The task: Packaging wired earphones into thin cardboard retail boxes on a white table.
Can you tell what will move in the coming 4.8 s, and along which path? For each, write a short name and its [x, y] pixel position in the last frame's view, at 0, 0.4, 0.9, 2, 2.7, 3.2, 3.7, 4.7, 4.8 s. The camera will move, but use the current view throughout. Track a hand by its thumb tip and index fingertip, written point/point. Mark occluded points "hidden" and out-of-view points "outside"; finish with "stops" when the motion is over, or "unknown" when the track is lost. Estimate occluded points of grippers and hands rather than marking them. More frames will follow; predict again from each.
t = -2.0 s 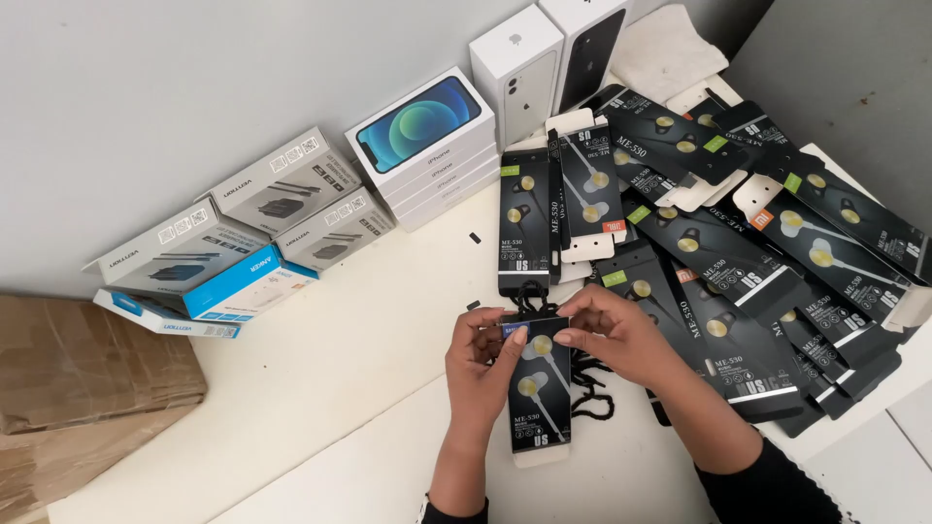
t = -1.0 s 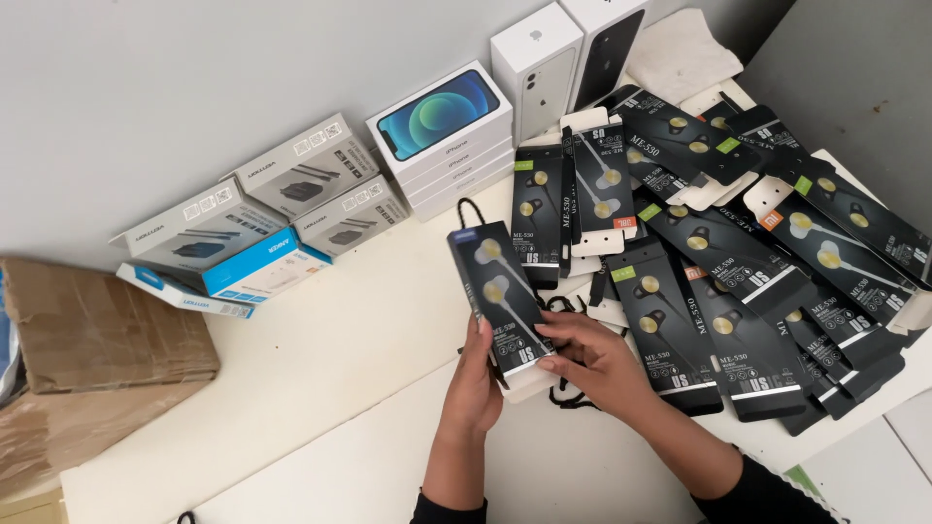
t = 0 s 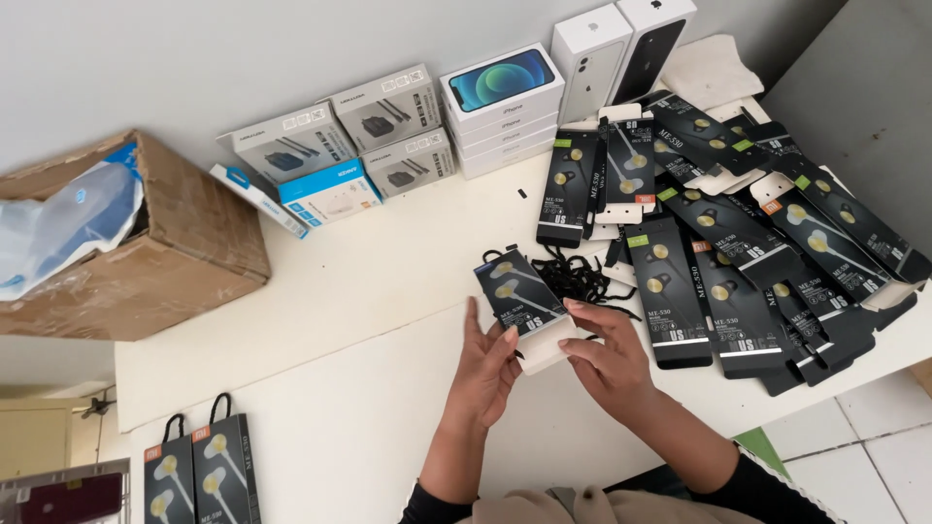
black earphone box with blue label and cord loop: [520, 303] [501, 325] [504, 336] [487, 337] [494, 334] [501, 372] [501, 388] [489, 408] [495, 396]
left hand: [514, 338]/[474, 311] [515, 380]/[488, 311] [517, 419]/[491, 322] [511, 413]/[470, 324] [509, 416]/[497, 345] [528, 423]/[469, 324] [505, 403]/[488, 331] [471, 384]/[485, 338] [462, 370]/[490, 347]
right hand: [568, 347]/[559, 345] [558, 384]/[551, 375] [550, 390]/[547, 365] [533, 387]/[510, 394] [529, 397]/[530, 376] [518, 357]/[536, 290] [517, 311]/[528, 272] [504, 342]/[492, 313] [505, 334]/[497, 310]

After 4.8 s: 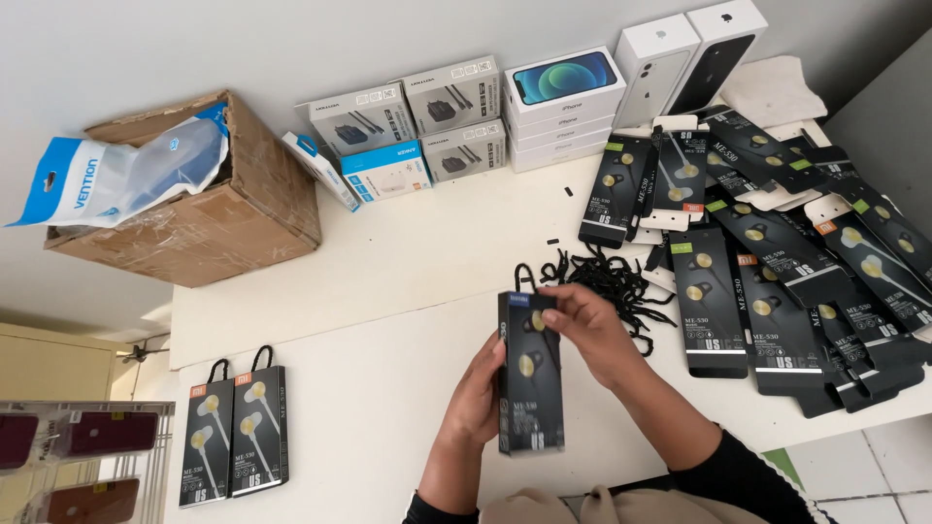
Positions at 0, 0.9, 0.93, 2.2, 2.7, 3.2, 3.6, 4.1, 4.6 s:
black earphone box with blue label and cord loop: [530, 373] [539, 394] [538, 391] [519, 361] [522, 349] [515, 338] [493, 335] [369, 391] [310, 404]
left hand: [504, 341]/[531, 326] [491, 314]/[492, 301] [487, 314]/[489, 301] [531, 354]/[484, 314] [502, 351]/[522, 328] [539, 391]/[488, 335] [505, 383]/[478, 345] [391, 435]/[364, 407] [338, 444]/[325, 413]
right hand: [546, 316]/[539, 293] [530, 341]/[529, 324] [532, 339]/[530, 322] [537, 318]/[541, 304] [547, 301]/[542, 285] [537, 300]/[541, 287] [518, 299]/[524, 284] [382, 354]/[389, 340] [322, 367]/[329, 352]

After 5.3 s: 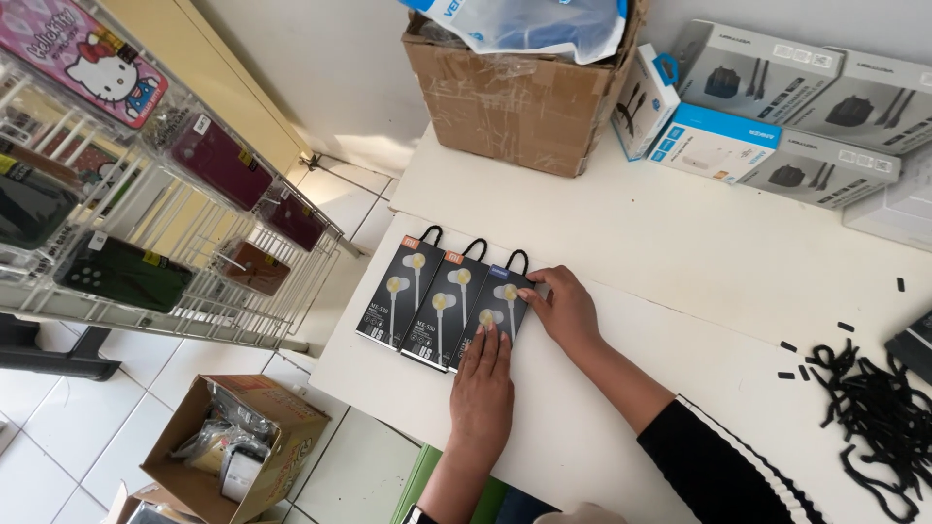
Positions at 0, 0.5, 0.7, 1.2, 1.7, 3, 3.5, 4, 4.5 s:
black earphone box with green label and open flaps: outside outside outside outside outside [796, 432] [719, 369] [746, 390] [765, 430]
left hand: [497, 371]/[504, 336] [576, 375]/[577, 336] [689, 398]/[700, 365] outside outside [797, 459]/[789, 435] [727, 399]/[716, 373] [826, 448]/[749, 362] [820, 459]/[792, 409]
right hand: [521, 291]/[529, 282] [635, 333]/[632, 327] [771, 376]/[765, 372] outside outside [874, 404]/[872, 406] [772, 441]/[767, 424] [773, 465]/[770, 452] [809, 434]/[843, 390]

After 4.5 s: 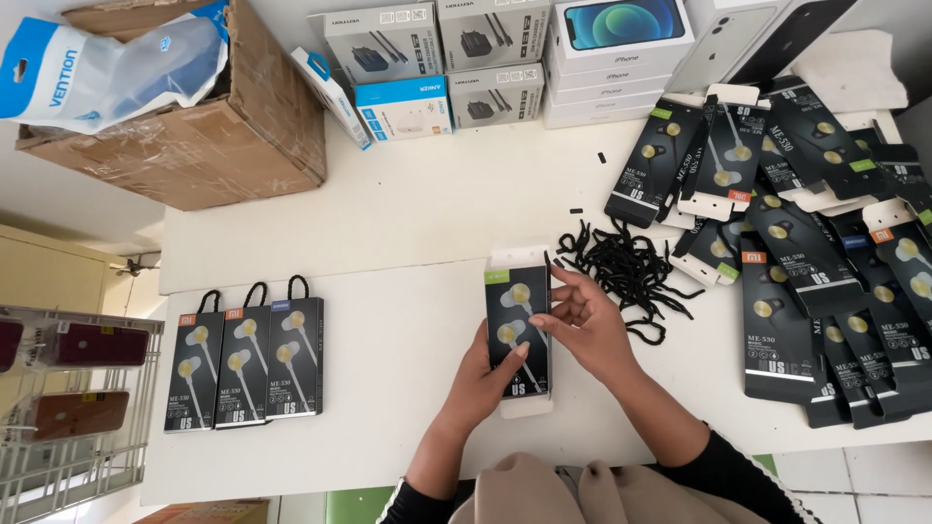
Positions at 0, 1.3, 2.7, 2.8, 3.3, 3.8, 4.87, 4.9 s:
black earphone box with green label and open flaps: [518, 330] [487, 342] [506, 330] [497, 321] [482, 332] [468, 342] [484, 329] [471, 323]
left hand: [527, 341]/[515, 307] [446, 317]/[462, 310] [486, 339]/[481, 338] [478, 333]/[473, 330] [454, 326]/[459, 331] [430, 314]/[440, 321] [434, 327]/[406, 308] [419, 324]/[393, 309]
right hand: [538, 319]/[554, 271] [522, 365]/[531, 363] [526, 298]/[527, 291] [514, 325]/[512, 330] [512, 362]/[533, 372] [510, 380]/[529, 384] [537, 339]/[535, 274] [538, 337]/[536, 274]

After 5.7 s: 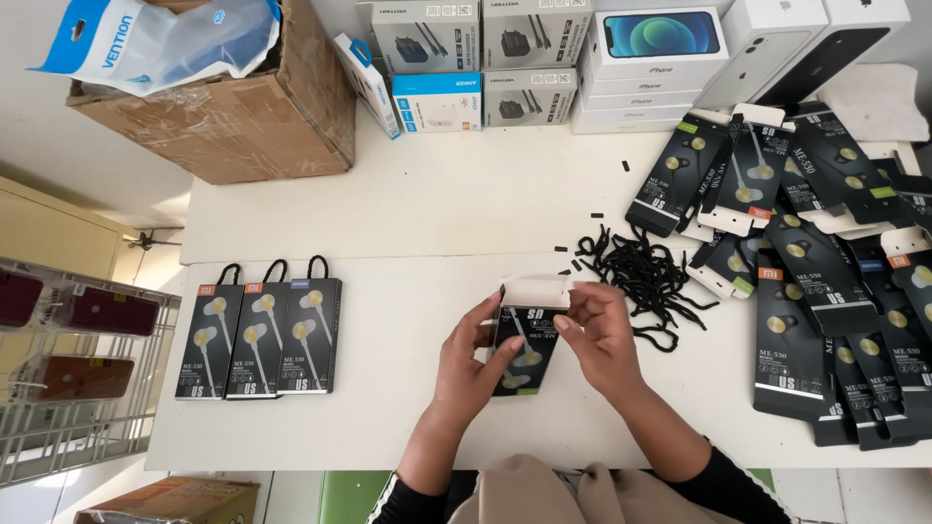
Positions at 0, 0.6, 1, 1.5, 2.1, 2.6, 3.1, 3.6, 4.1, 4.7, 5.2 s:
black earphone box with green label and open flaps: [526, 344] [535, 383] [535, 384] [530, 381] [531, 372] [531, 384] [522, 349] [489, 304] [494, 303] [485, 320] [507, 292]
left hand: [518, 341]/[493, 295] [535, 383]/[514, 334] [529, 382]/[511, 332] [522, 369]/[504, 319] [525, 364]/[505, 314] [528, 378]/[508, 327] [515, 346]/[466, 291] [472, 310]/[444, 280] [481, 316]/[458, 278] [526, 344]/[430, 277] [507, 332]/[443, 279]
right hand: [559, 321]/[579, 287] [546, 331]/[549, 324] [543, 326]/[557, 337] [544, 333]/[556, 320] [535, 332]/[526, 299] [537, 349]/[531, 335] [536, 312]/[555, 279] [526, 327]/[526, 312] [517, 327]/[512, 292] [518, 354]/[496, 315] [541, 329]/[562, 319]

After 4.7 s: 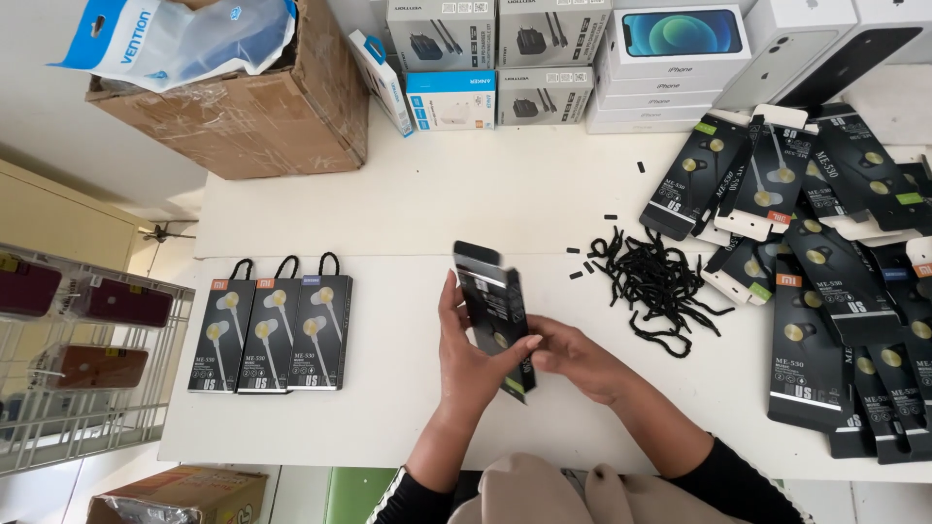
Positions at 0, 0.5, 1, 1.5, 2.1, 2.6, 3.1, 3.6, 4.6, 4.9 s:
black earphone box with green label and open flaps: [495, 320] [518, 293] [488, 296] [493, 322] [496, 329] [497, 329] [494, 320] [494, 319] [485, 285] [520, 312]
left hand: [536, 345]/[441, 276] [518, 333]/[454, 279] [475, 323]/[469, 280] [486, 339]/[456, 297] [500, 371]/[473, 309] [500, 374]/[478, 295] [497, 366]/[478, 277] [498, 360]/[478, 298] [497, 336]/[459, 313] [510, 337]/[478, 293]
right hand: [528, 355]/[506, 316] [552, 331]/[573, 322] [539, 350]/[521, 329] [515, 357]/[512, 311] [514, 360]/[514, 323] [510, 369]/[508, 289] [506, 364]/[501, 273] [505, 357]/[504, 288] [527, 334]/[548, 295] [563, 304]/[584, 265]

